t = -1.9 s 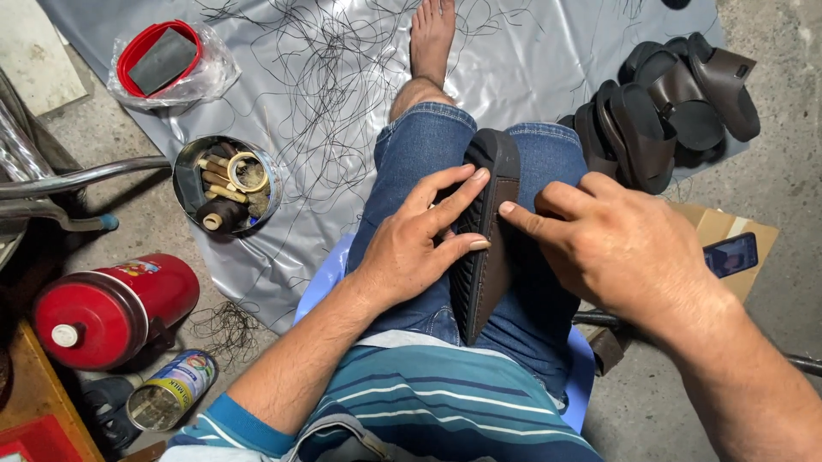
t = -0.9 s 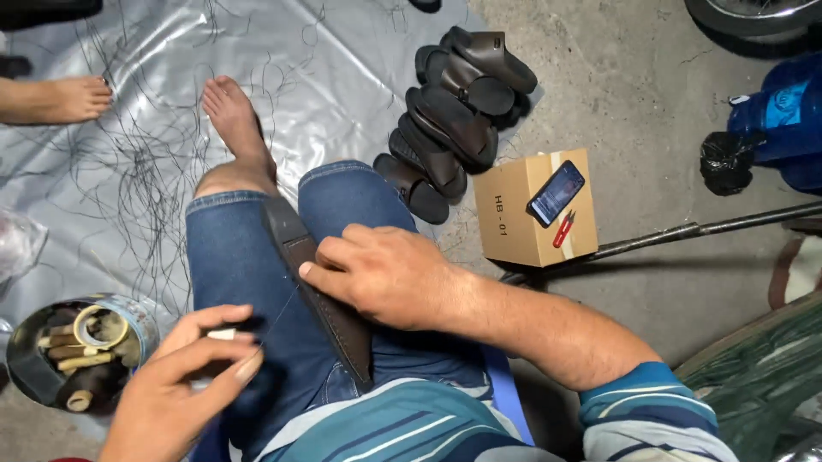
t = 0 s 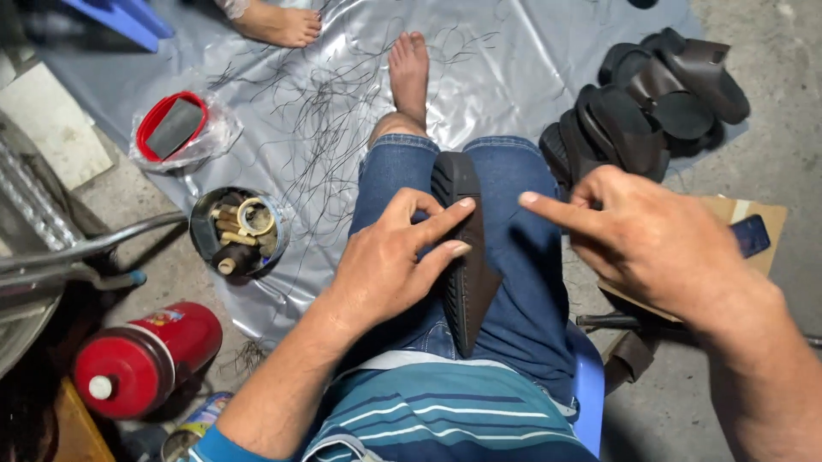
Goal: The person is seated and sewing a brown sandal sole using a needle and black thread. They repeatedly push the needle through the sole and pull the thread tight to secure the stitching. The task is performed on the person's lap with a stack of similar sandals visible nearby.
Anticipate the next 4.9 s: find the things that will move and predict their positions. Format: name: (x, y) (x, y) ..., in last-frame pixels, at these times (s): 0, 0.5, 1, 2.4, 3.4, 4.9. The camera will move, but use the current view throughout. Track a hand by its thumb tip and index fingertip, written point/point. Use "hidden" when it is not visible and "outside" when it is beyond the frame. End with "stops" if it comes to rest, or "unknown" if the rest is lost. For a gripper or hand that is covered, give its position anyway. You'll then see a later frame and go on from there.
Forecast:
brown sandal with black sole: (462, 254) (474, 256) (477, 260) (477, 267) (468, 254) (461, 251)
sewing awl needle: hidden (580, 233) (756, 254) hidden (510, 217) (474, 222)
black sewing thread: (503, 218) (531, 220) (559, 221) (485, 268) (453, 284) hidden
left hand: (460, 249)/(470, 200) (475, 232)/(482, 218) (448, 232)/(449, 214) (460, 264)/(463, 254) (425, 321)/(447, 319) (455, 243)/(448, 191)
right hand: (579, 242)/(528, 199) (568, 284)/(560, 181) outside (506, 243)/(500, 236) (476, 201)/(473, 195) (519, 230)/(477, 211)

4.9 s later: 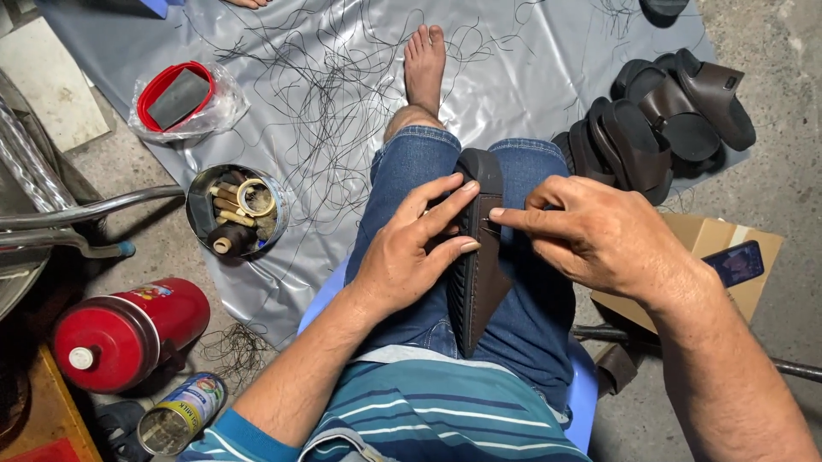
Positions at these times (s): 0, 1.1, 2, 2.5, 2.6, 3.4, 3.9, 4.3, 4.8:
brown sandal with black sole: (478, 252) (504, 253) (479, 251) (489, 259) (500, 266) (492, 264) (486, 258) stops
sewing awl needle: (492, 223) hidden hidden (545, 241) (539, 238) (485, 236) (564, 248) (536, 218) (545, 228)
black sewing thread: hidden hidden hidden hidden hidden (471, 239) (491, 230) (444, 296) (436, 256)
left hand: (472, 244)/(473, 190) (434, 244)/(441, 233) (439, 242)/(491, 193) (497, 231)/(509, 217) (501, 232)/(517, 219) (475, 257)/(480, 249) (452, 244)/(461, 204) (441, 311)/(462, 326) (441, 243)/(466, 216)
right hand: (537, 236)/(497, 213) (511, 234)/(496, 210) (528, 256)/(490, 216) (553, 260)/(542, 186) (521, 253)/(522, 198) (505, 246)/(519, 249) (532, 242)/(545, 194) (499, 201)/(491, 196) (506, 215)/(500, 208)

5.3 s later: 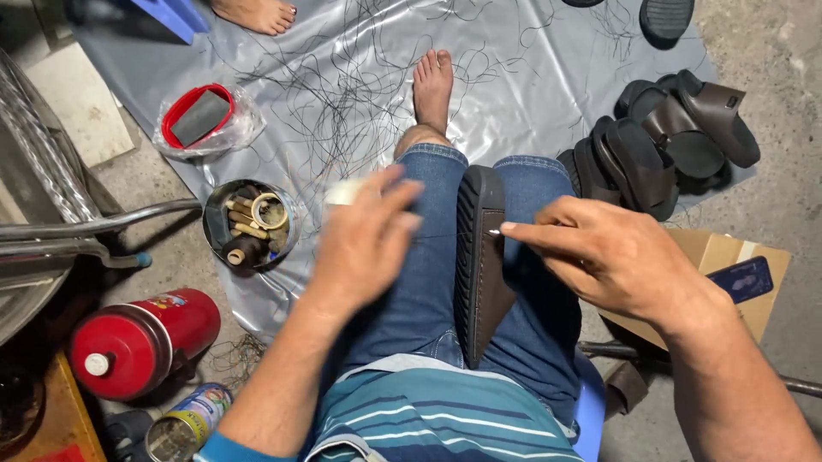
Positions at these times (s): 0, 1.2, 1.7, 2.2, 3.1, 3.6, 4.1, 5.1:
brown sandal with black sole: (483, 266) (479, 260) (480, 267) (503, 267) (507, 275) (496, 270) (483, 270) (479, 264)
sewing awl needle: (498, 232) (492, 226) (485, 230) hidden hidden (546, 230) (500, 244) (587, 136)
black sewing thread: (439, 236) hidden hidden (449, 256) (534, 213) (508, 235) (484, 254) (518, 159)
left hand: (412, 217)/(419, 188) (481, 247)/(481, 198) (484, 254)/(473, 193) (420, 268)/(429, 265) (493, 247)/(499, 198) (501, 226)/(511, 213) (469, 261)/(480, 256) (457, 243)/(468, 211)
right hand: (545, 255)/(506, 225) (534, 240)/(498, 221) (516, 252)/(499, 228) (516, 245)/(495, 218) (604, 245)/(568, 195) (520, 232)/(512, 207) (509, 258)/(518, 252) (547, 138)/(541, 157)

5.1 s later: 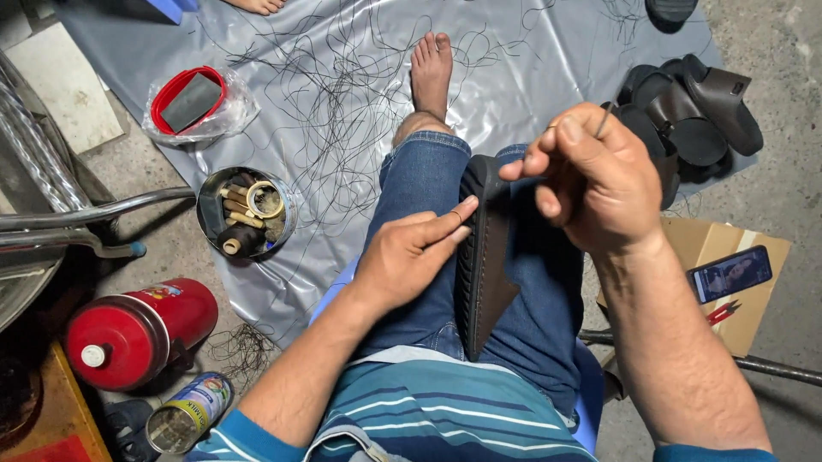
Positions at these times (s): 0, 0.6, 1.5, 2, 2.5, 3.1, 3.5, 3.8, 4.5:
sewing awl needle: (602, 123) (553, 166) (498, 212) (498, 207) (498, 211) (489, 208) (485, 208) (479, 209) hidden
black sewing thread: (529, 148) (524, 212) hidden hidden hidden hidden hidden hidden (531, 208)
left hand: (463, 235)/(475, 202) (361, 199)/(364, 175) (478, 237)/(478, 183) (488, 233)/(484, 176) (487, 239)/(486, 183) (489, 237)/(484, 179) (440, 248)/(444, 244) (468, 240)/(478, 233) (510, 239)/(513, 180)
right hand: (560, 126)/(553, 146) (601, 213)/(568, 172) (544, 235)/(502, 205) (515, 216)/(506, 204) (541, 225)/(511, 207) (515, 220)/(508, 201) (530, 228)/(504, 209) (529, 231)/(498, 207) (613, 235)/(561, 192)

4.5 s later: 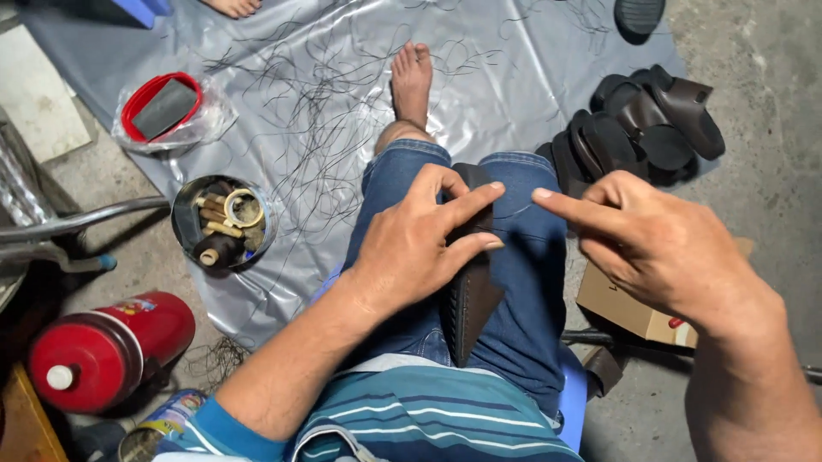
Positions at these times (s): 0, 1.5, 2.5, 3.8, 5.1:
brown sandal with black sole: (473, 266) (492, 275) (471, 269) (467, 263) (467, 260)
sewing awl needle: hidden hidden (529, 198) (482, 210) hidden
left hand: (494, 244)/(496, 186) (457, 252)/(469, 242) (472, 262)/(457, 201) (466, 238)/(468, 183) (453, 226)/(460, 196)
right hand: (593, 238)/(543, 197) outside (492, 183)/(482, 183) (529, 221)/(487, 203) (504, 224)/(486, 202)

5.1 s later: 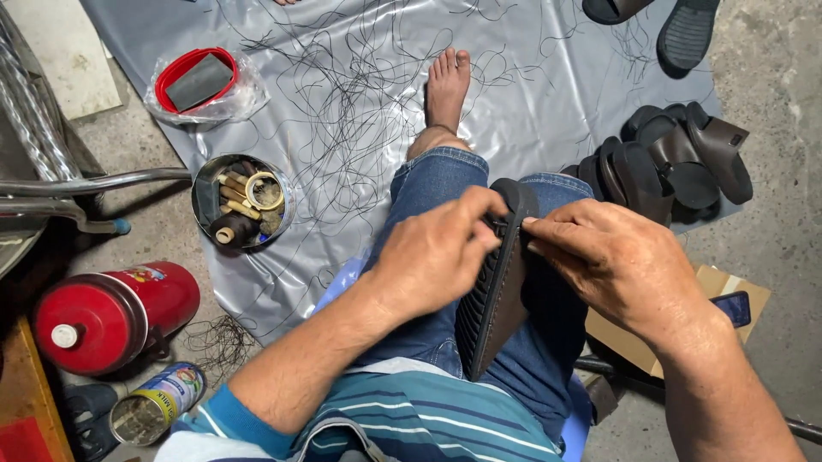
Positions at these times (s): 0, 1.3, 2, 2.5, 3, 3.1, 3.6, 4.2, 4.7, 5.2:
sewing awl needle: hidden (529, 236) (604, 147) (556, 192) (515, 230) (516, 230) (513, 229) (507, 227) hidden hidden
black sewing thread: hidden (516, 248) (552, 219) (581, 196) hidden hidden hidden (481, 271) (520, 259) (556, 248)
left hand: (487, 242)/(499, 213) (499, 264)/(510, 253) (496, 280)/(499, 202) (340, 153)/(348, 207) (490, 256)/(511, 196) (491, 254)/(510, 197) (494, 253)/(506, 199) (474, 291)/(480, 281) (490, 248)/(521, 208) (532, 266)/(546, 217)
right hand: (540, 247)/(526, 223) (534, 252)/(544, 250) (574, 150)/(566, 168) (674, 184)/(666, 133) (560, 264)/(524, 229) (560, 263)/(523, 230) (547, 252)/(522, 228) (537, 249)/(524, 236) (534, 248)/(522, 233) (623, 284)/(578, 236)

